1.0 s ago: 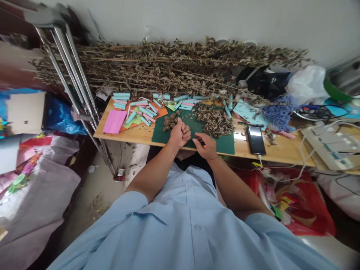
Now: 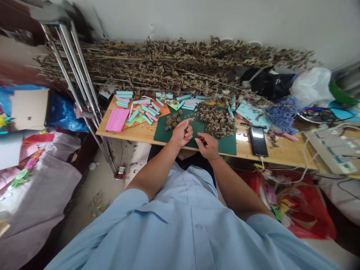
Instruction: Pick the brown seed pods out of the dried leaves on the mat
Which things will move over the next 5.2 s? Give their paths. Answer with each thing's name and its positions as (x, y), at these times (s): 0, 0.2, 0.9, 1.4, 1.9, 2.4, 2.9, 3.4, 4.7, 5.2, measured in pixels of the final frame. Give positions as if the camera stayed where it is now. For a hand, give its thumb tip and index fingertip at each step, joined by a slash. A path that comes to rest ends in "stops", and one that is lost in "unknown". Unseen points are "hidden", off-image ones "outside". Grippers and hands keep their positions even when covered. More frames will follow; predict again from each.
left hand: (190, 121)/(192, 120) (189, 122)/(193, 121) (181, 116)/(184, 130) (185, 117)/(187, 127) (187, 116)/(191, 124) (187, 120)/(190, 123) (190, 123)/(194, 124) (185, 119)/(190, 123) (193, 115)/(189, 128) (191, 116)/(189, 127)
right hand: (196, 140)/(197, 134) (196, 140)/(197, 135) (197, 140)/(197, 135) (197, 140)/(197, 135) (195, 140)/(200, 128) (188, 135)/(189, 122) (186, 134)/(187, 122) (187, 133)/(190, 123) (198, 135)/(198, 130) (197, 136)/(197, 131)

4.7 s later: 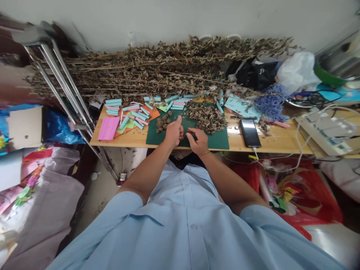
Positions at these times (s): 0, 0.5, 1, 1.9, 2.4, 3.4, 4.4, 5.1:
left hand: (180, 115)/(179, 128) (179, 117)/(179, 127) (173, 115)/(174, 127) (179, 132)/(178, 128) (177, 128)/(179, 128) (177, 129)/(177, 128) (180, 131)/(180, 130) (178, 132)/(177, 131)
right hand: (188, 135)/(187, 130) (188, 135)/(187, 130) (189, 136)/(186, 132) (187, 138)/(183, 136) (183, 130)/(181, 128) (180, 131)/(179, 132) stops

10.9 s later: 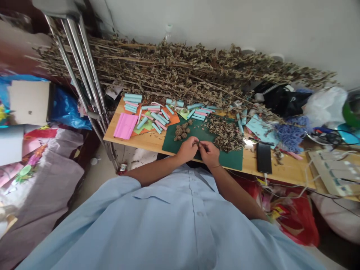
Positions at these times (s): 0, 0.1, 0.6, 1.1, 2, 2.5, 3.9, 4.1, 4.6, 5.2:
left hand: (196, 145)/(199, 142) (195, 144)/(198, 142) (194, 146)/(197, 140) (194, 146)/(196, 137) (195, 147)/(197, 136) (194, 143)/(195, 134) (196, 149)/(198, 135) (196, 149)/(199, 135) (201, 151)/(202, 142) (200, 134)/(197, 143)
right hand: (201, 146)/(199, 143) (200, 146)/(198, 144) (199, 147)/(196, 146) (200, 143)/(199, 140) (200, 145)/(199, 141) (200, 147)/(198, 142) (199, 148)/(195, 146) (200, 148)/(195, 147) (201, 144)/(198, 142) (199, 150)/(193, 151)

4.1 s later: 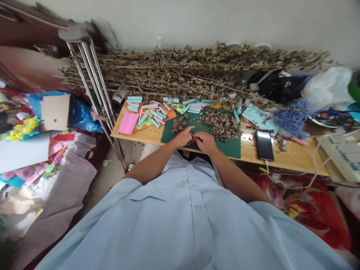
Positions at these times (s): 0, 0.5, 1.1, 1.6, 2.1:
left hand: (192, 140)/(195, 128) (196, 140)/(196, 133) (194, 125)/(192, 134) (195, 123)/(195, 130) (196, 120)/(195, 130)

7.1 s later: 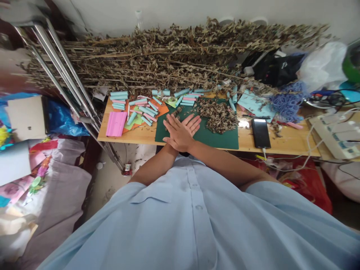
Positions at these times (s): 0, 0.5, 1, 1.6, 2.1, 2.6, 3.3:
small wad of dried brown leaves: hidden hidden hidden (186, 124) (189, 127) stops
right hand: (164, 139)/(163, 121) (176, 125)/(175, 111) (164, 136)/(164, 118) (193, 108)/(192, 101) (190, 134)/(190, 128) (196, 129)/(194, 126) (193, 131)/(193, 125)

